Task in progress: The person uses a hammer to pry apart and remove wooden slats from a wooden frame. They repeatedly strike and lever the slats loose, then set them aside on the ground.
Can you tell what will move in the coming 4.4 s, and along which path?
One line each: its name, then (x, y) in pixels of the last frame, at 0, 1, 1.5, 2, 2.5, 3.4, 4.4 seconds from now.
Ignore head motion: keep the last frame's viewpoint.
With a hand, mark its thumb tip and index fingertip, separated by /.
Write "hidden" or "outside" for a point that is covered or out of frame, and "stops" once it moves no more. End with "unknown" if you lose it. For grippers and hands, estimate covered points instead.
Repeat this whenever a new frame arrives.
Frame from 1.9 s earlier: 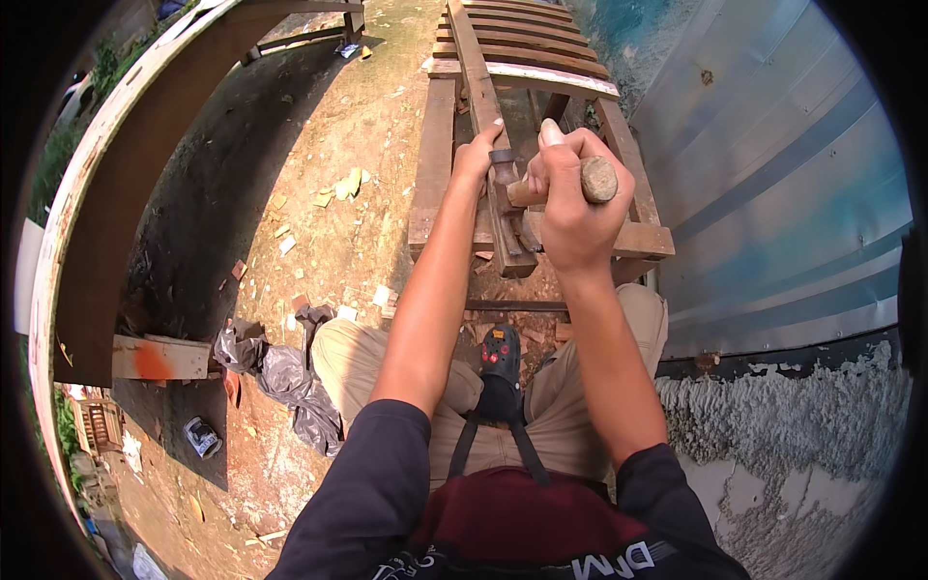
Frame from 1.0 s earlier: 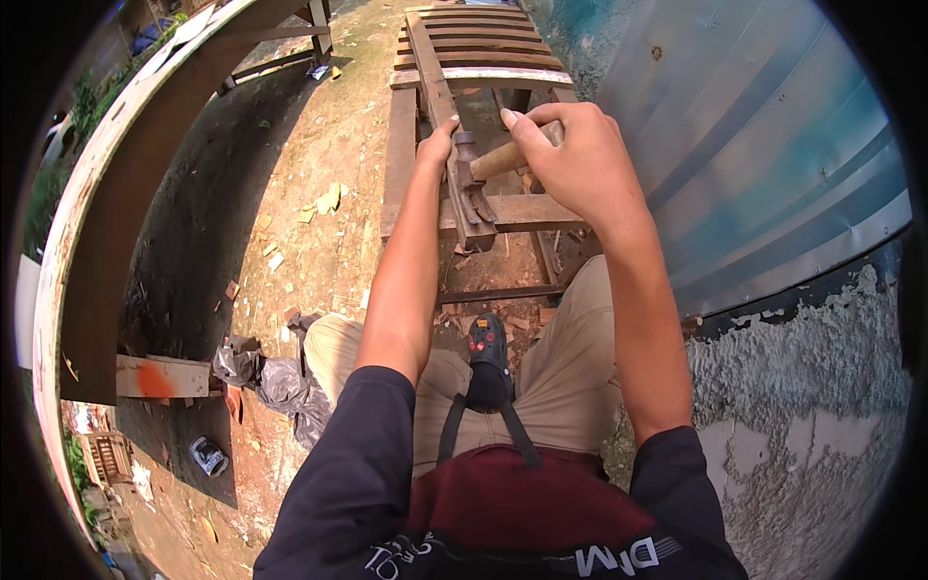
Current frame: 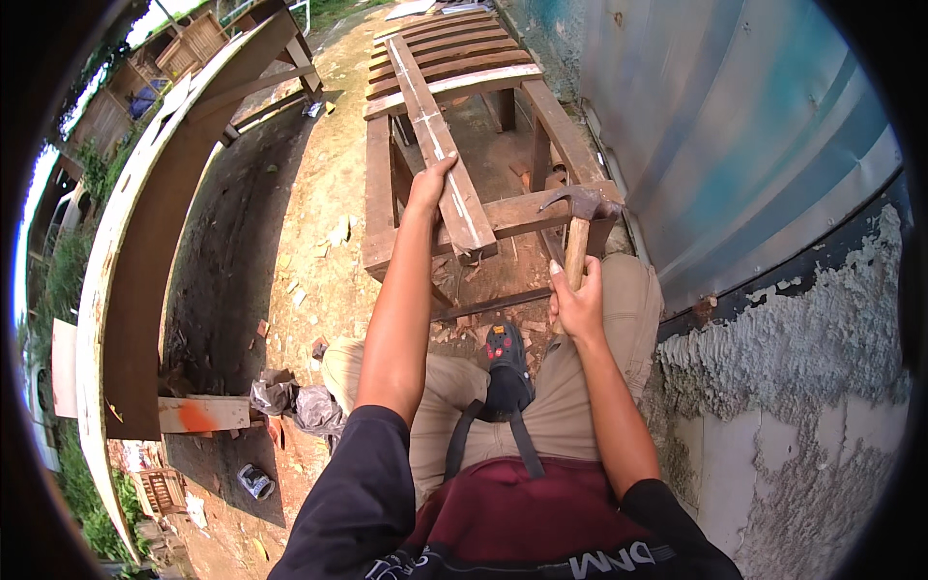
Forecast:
claw hammer with wooden handle: (577, 244) (577, 244) (549, 249) (537, 276) (535, 282) (560, 306) (524, 307)
long wooden slat: (432, 130) (459, 104) (451, 106) (461, 106) (450, 103) (461, 100) (445, 116)
left hand: (454, 154)/(454, 165) (490, 122)/(465, 131) (487, 129)/(480, 140) (498, 132)/(491, 144) (492, 132)/(488, 147) (471, 112)/(487, 127) (470, 159)/(423, 137)
right hand: (553, 266)/(568, 262) (563, 273)/(581, 254) (542, 272)/(557, 263) (536, 276)/(548, 274) (535, 257)/(551, 260) (560, 283)/(575, 294) (507, 306)/(511, 307)

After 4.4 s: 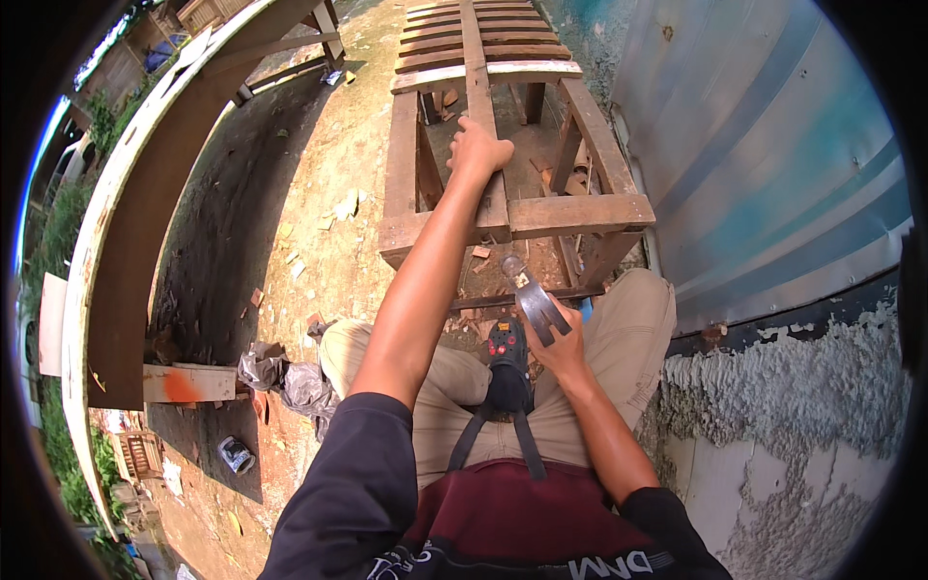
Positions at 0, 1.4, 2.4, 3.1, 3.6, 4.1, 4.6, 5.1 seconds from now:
claw hammer with wooden handle: (541, 313) (540, 292) (537, 316) (528, 331) (551, 311) (547, 282) (553, 268) (549, 284)
long wooden slat: (478, 101) (468, 119) (468, 113) (450, 92) (470, 98) stops
left hand: (500, 150)/(451, 120) (477, 143)/(480, 143) (481, 143)/(486, 153) (426, 100)/(475, 115) (476, 110)/(495, 132) stops
right hand: (524, 310)/(527, 311) (517, 290)/(517, 308) (520, 317)/(521, 306) (513, 331)/(516, 322) (526, 317)/(525, 327) (528, 284)/(532, 289) (528, 277)/(527, 277) (518, 269)/(520, 276)

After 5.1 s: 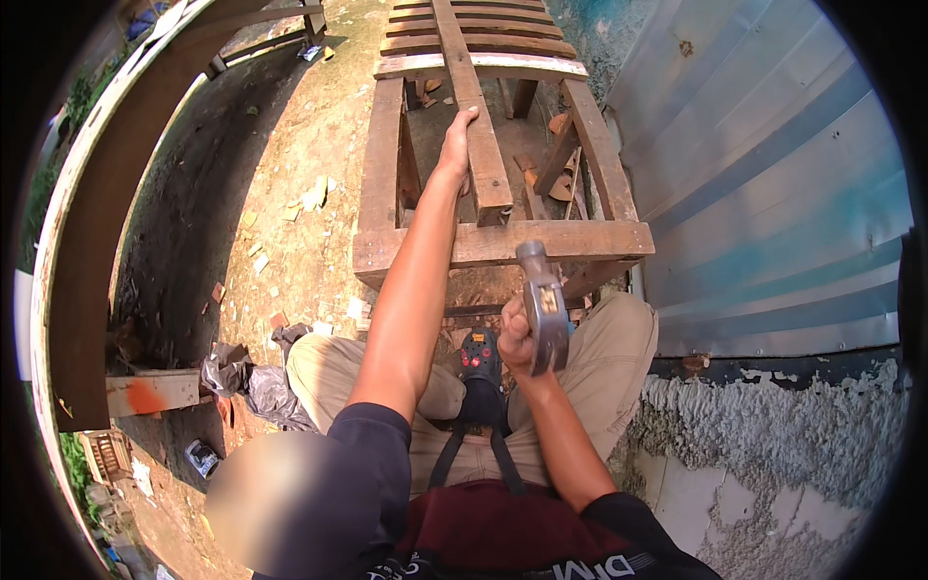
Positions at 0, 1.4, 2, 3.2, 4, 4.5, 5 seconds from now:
claw hammer with wooden handle: (538, 312) (529, 280) (553, 314) (518, 376) (517, 383) (532, 385) (531, 389)
long wooden slat: (468, 96) (464, 91) (443, 77) (429, 198) (420, 175) (319, 166) (284, 319)
left hand: (470, 106)/(486, 126) (463, 107)/(481, 134) (411, 95)/(467, 97) (403, 283)/(461, 282) (444, 129)/(395, 139) (278, 102)/(266, 98) (235, 314)/(244, 303)
right hand: (506, 294)/(507, 300) (535, 281)/(505, 302) (563, 319)/(525, 331) (512, 373)/(485, 370) (511, 383)/(495, 386) (531, 354)/(513, 367) (530, 363)/(511, 368)

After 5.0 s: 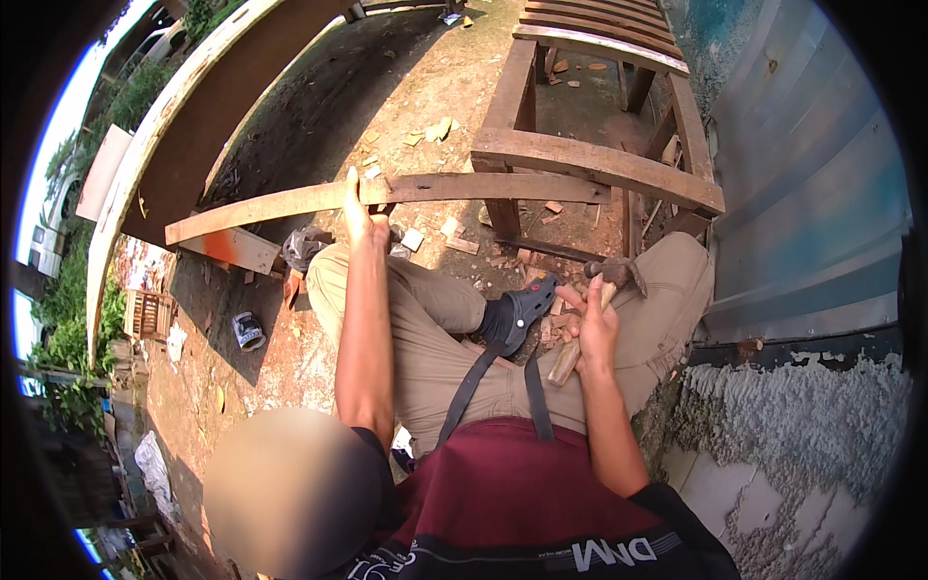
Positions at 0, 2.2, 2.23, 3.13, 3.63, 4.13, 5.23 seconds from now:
claw hammer with wooden handle: (593, 309) (540, 54) (547, 60) (720, 299) (589, 325) (566, 313) (575, 315)
long wooden slat: (392, 190) (451, 107) (442, 104) (413, 207) (439, 216) (462, 216) (462, 216)
small wooden block: (412, 239) (412, 239) (412, 239) (412, 239) (412, 239) (412, 239) (444, 240)
left hand: (352, 168)/(361, 168) (467, 202)/(456, 157) (457, 196)/(445, 152) (392, 222)/(418, 203) (455, 223)/(436, 204) (498, 282)/(484, 282) (454, 253)/(435, 249)
right hand: (599, 276)/(580, 287) (469, 44)/(512, 59) (491, 50)/(527, 67) (715, 299)/(707, 286) (579, 337)/(577, 318) (555, 314)/(557, 302) (566, 325)/(575, 309)

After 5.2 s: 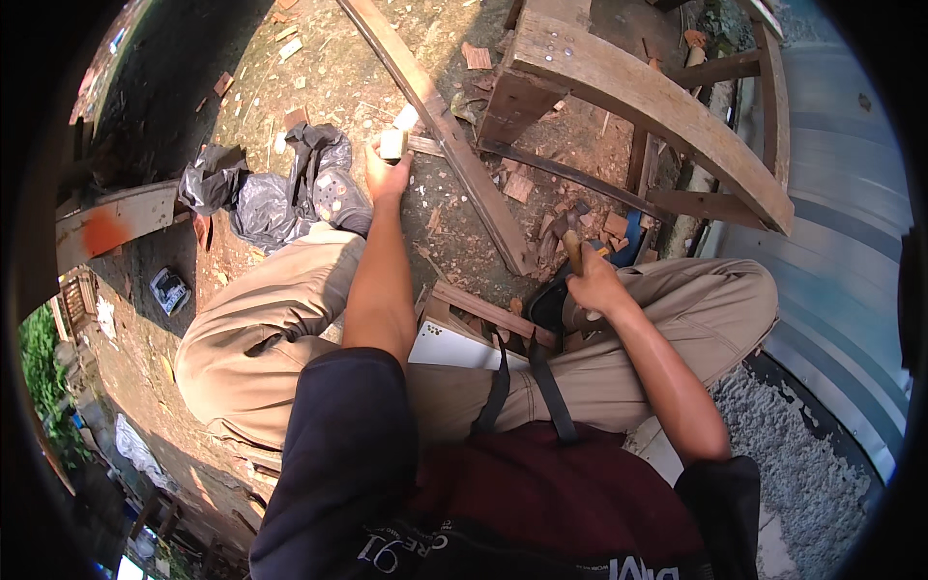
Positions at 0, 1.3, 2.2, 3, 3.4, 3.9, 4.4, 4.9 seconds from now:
claw hammer with wooden handle: (576, 257) (522, 244) (516, 249) (511, 219) (521, 215) (508, 253) (504, 256) (511, 264)
small wooden block: (392, 144) (444, 170) (398, 143) (418, 179) (478, 227) (467, 228) (470, 235) (486, 238)
left hand: (403, 153)/(375, 146) (453, 167)/(452, 172) (413, 142)/(380, 155) (435, 189)/(405, 169) (472, 238)/(475, 207) (463, 228)/(462, 213) (464, 231)/(468, 219) (472, 234)/(475, 222)
right hand: (566, 271)/(572, 244) (522, 257)/(515, 222) (518, 272)/(506, 233) (519, 247)/(523, 216) (521, 240)/(525, 220) (511, 277)/(526, 267) (511, 286)/(526, 277) (511, 296)/(528, 285)

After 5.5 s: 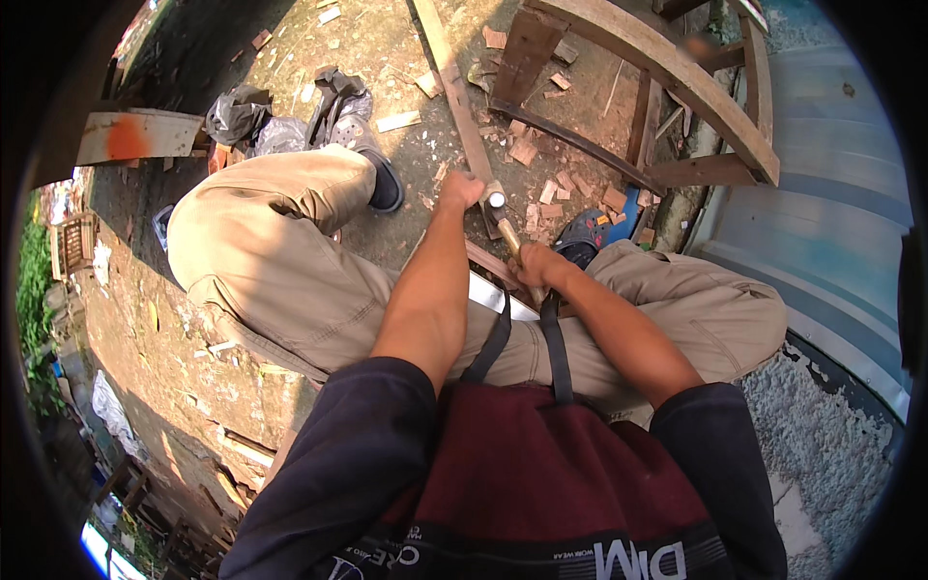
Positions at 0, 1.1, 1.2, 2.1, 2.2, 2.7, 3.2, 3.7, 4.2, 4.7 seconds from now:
claw hammer with wooden handle: (509, 236) (506, 221) (504, 214) (496, 224) (498, 223) (511, 200) (484, 204) (487, 217) (486, 210) (487, 199)
left hand: (483, 183)/(474, 181) (471, 169)/(479, 173) (466, 154)/(469, 176) (513, 205)/(504, 217) (515, 207)/(506, 218) (520, 176)/(515, 190) (495, 179)/(494, 195) (486, 192)/(488, 204) (497, 193)/(491, 202) (483, 181)/(491, 191)
right hand: (513, 268)/(526, 264) (497, 226)/(515, 262) (498, 223)/(515, 258) (510, 234)/(504, 254) (512, 234)/(505, 253) (520, 198)/(517, 218) (494, 204)/(485, 217) (504, 224)/(494, 235) (502, 217)/(491, 225) (502, 200)/(501, 224)

